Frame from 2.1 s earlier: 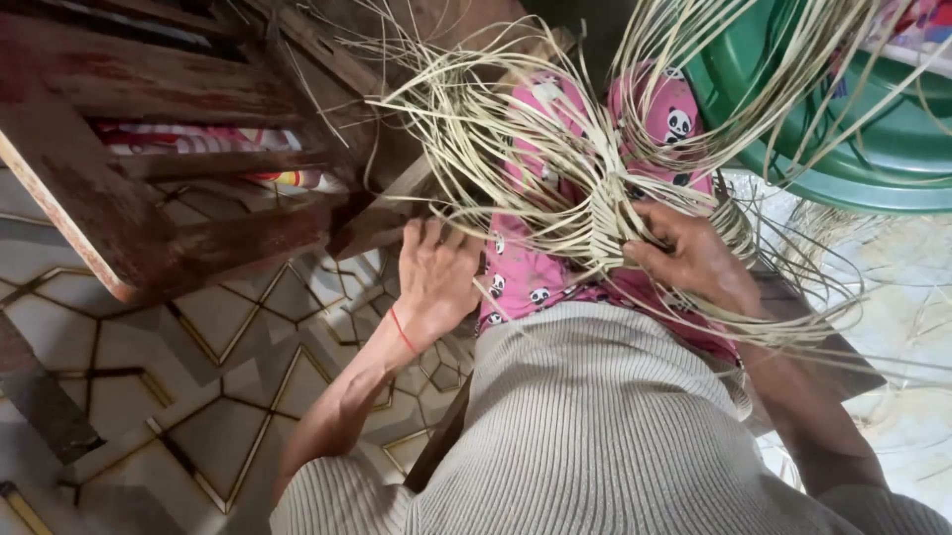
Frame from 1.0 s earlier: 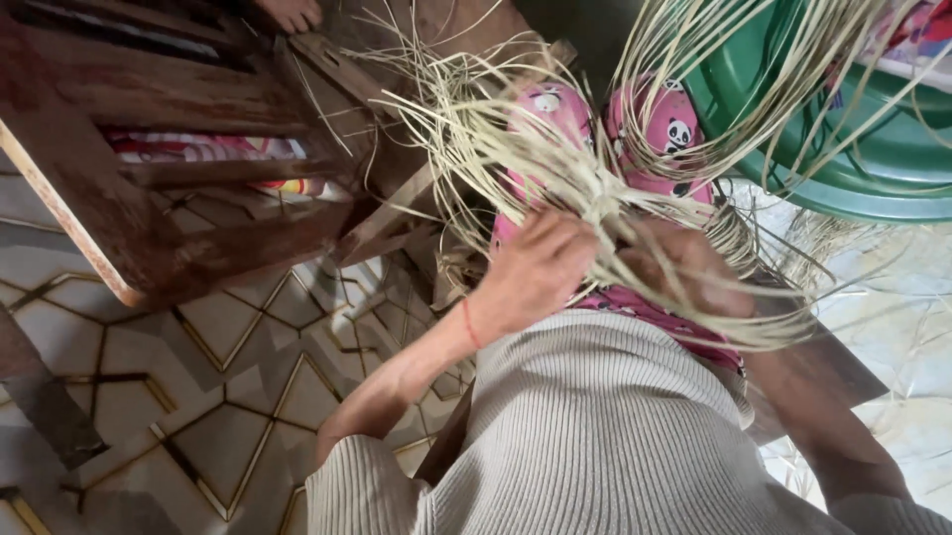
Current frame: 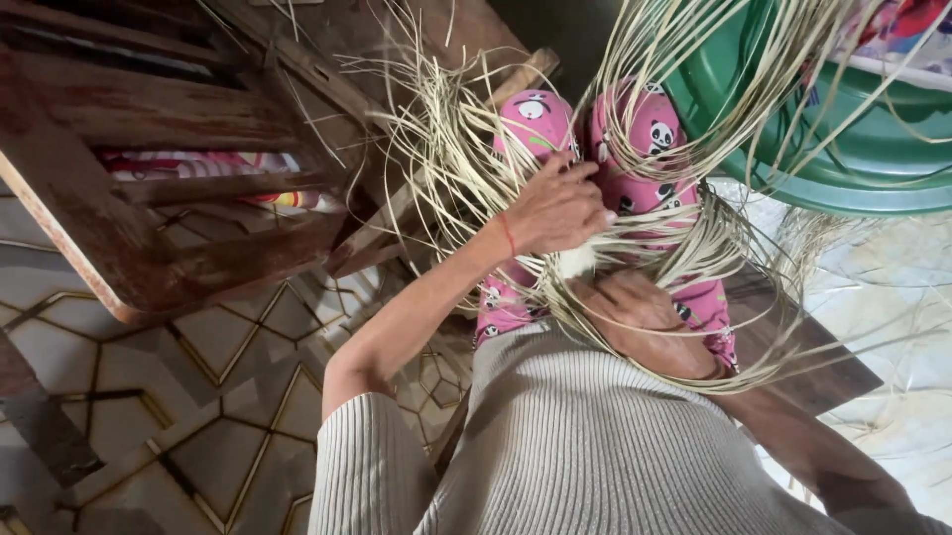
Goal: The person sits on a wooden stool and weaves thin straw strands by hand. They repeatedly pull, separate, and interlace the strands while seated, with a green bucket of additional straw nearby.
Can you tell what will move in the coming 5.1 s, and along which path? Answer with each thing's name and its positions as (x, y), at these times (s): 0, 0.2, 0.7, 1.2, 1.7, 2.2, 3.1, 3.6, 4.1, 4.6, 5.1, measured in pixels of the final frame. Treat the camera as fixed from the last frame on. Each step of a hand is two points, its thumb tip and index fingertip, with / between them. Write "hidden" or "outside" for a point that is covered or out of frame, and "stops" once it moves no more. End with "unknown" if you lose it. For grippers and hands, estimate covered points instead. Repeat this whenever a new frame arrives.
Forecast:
partly woven straw piece with long loose strands: (574, 260) (563, 289) (571, 299) (576, 256) (584, 250) (583, 245) (606, 245) (604, 252) (590, 241) (565, 225) (558, 222)
left hand: (605, 222)/(590, 222) (604, 243)/(582, 247) (602, 238)/(563, 255) (387, 135)/(357, 180) (598, 228)/(587, 207) (578, 220)/(572, 215) (584, 329)/(580, 334) (531, 218)/(570, 222) (411, 68)/(446, 44) (406, 156)/(376, 183) (528, 245)/(520, 247)
right hand: (589, 310)/(577, 296) (613, 255)/(617, 223) (636, 293)/(629, 284) (657, 210)/(621, 190) (626, 226)/(625, 196) (745, 414)/(724, 397) (636, 302)/(637, 270) (652, 310)/(651, 303) (641, 265)/(609, 248) (599, 262)/(567, 238) (573, 281)/(573, 237)

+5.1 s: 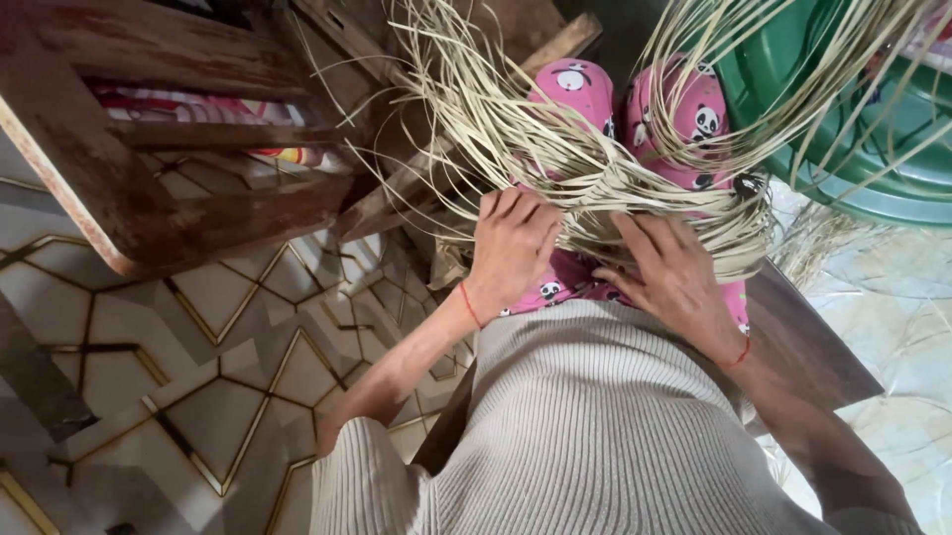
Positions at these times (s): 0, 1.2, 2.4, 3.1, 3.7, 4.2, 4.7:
left hand: (561, 227)/(551, 227) (557, 229)/(552, 235) (552, 208)/(548, 217) (558, 202)/(558, 206) (560, 207)/(551, 216) (562, 234)/(553, 234) (561, 224)/(559, 225)
right hand: (603, 268)/(610, 222) (572, 222)/(579, 228) (762, 118)/(720, 140) (564, 241)/(576, 236) outside (780, 259)/(770, 256) (567, 223)/(561, 217)

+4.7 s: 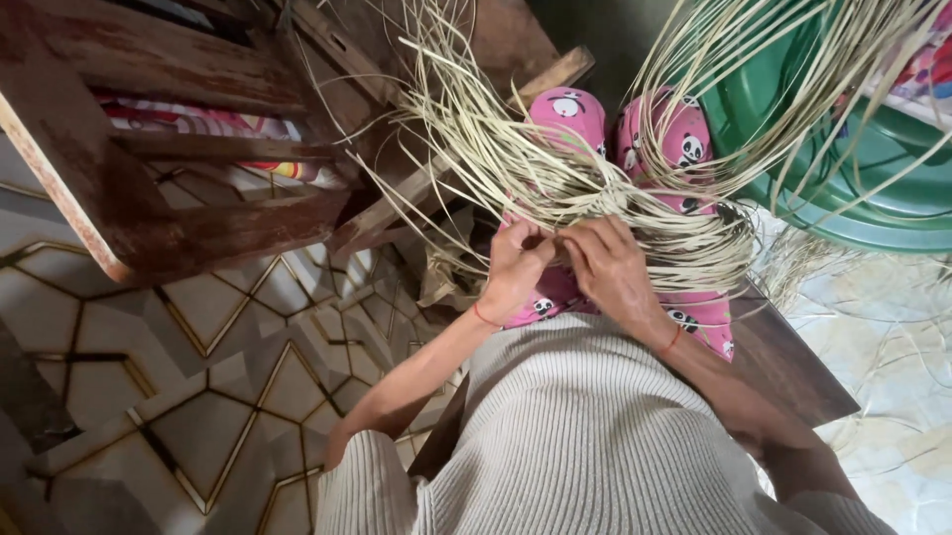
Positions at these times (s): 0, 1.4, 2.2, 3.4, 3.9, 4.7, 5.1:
left hand: (558, 242)/(556, 243) (621, 333)/(627, 323) (546, 261)/(546, 261) (561, 262)/(563, 261) (568, 271)/(563, 261) (562, 251)/(555, 249) (563, 248)/(556, 244)
right hand: (566, 240)/(560, 234) (702, 251)/(666, 243) (582, 260)/(576, 251) (577, 261)/(576, 267) (572, 233)/(567, 242) (836, 185)/(806, 193) (585, 267)/(577, 256)

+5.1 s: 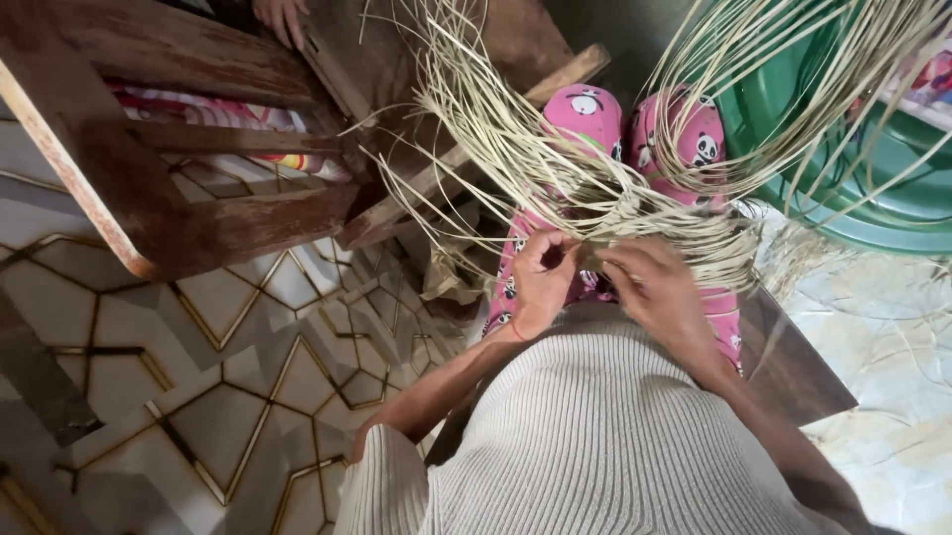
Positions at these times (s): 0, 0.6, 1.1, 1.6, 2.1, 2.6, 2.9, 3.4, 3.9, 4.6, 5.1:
left hand: (582, 246)/(575, 242) (575, 245)/(583, 238) (571, 236)/(560, 230) (561, 258)/(567, 248) (563, 263)/(564, 266) (563, 268)/(563, 258) (564, 258)/(565, 263) (576, 256)/(571, 253) (574, 261)/(571, 254) (585, 239)/(573, 242) (575, 234)/(568, 249)
right hand: (606, 266)/(600, 255) (597, 240)/(583, 228) (753, 270)/(769, 264) (604, 265)/(606, 234) (584, 267)/(584, 261) (585, 257)/(592, 240) (583, 274)/(585, 273) (590, 262)/(592, 255) (601, 241)/(595, 220) (577, 280)/(574, 275) (724, 276)/(724, 286)

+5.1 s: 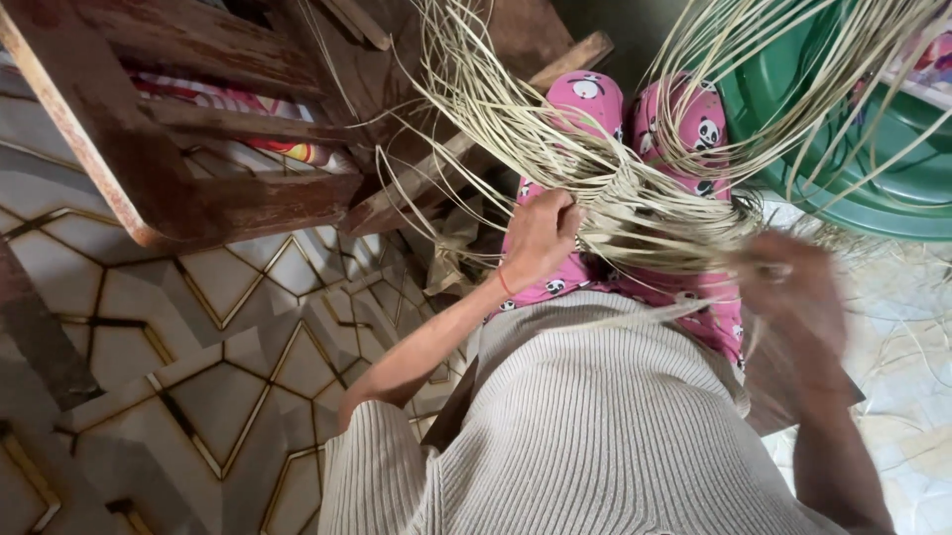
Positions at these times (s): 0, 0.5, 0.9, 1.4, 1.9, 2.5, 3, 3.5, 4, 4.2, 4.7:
partly woven straw piece with long loose strands: (610, 205) (609, 202) (599, 182) (604, 179) (615, 186) (609, 184) (607, 187) (610, 189) (605, 179) stops
left hand: (575, 212)/(568, 227) (581, 224)/(580, 228) (575, 217)/(569, 214) (574, 210)/(574, 201) (621, 257)/(622, 258) (569, 233)/(569, 232) (574, 230)/(576, 226) stops
right hand: (725, 255)/(724, 267) (839, 208)/(927, 190) (595, 212)/(585, 201) (581, 233)/(592, 217) (679, 233)/(662, 234) (589, 221)/(581, 207) (596, 242)/(589, 241) (591, 227)/(593, 223) (602, 200)/(598, 214) (585, 220)/(585, 194) (582, 214)/(581, 205)

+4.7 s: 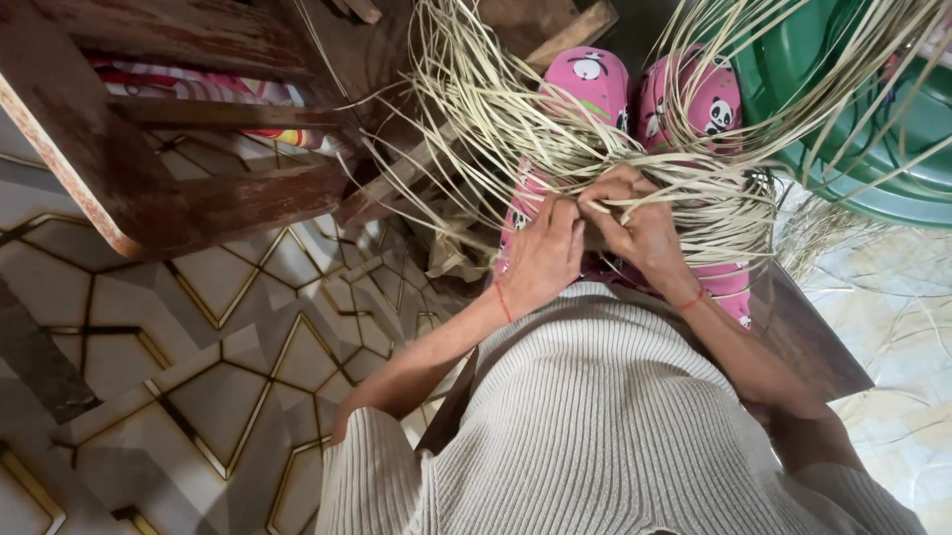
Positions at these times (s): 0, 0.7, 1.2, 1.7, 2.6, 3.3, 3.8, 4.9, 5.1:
partly woven straw piece with long loose strands: (610, 171) (616, 181) (614, 183) (613, 198) (612, 176) (611, 188) (621, 192) (610, 177) (608, 182)
left hand: (578, 227)/(576, 223) (579, 217)/(581, 213) (581, 228)/(582, 210) (579, 208)/(573, 213) (575, 208)/(571, 202) (577, 205)/(577, 212) (614, 266)/(620, 255) (571, 229)/(574, 223) (570, 233)/(571, 227)
right hand: (583, 211)/(583, 202) (605, 224)/(611, 222) (633, 203)/(620, 206) unknown

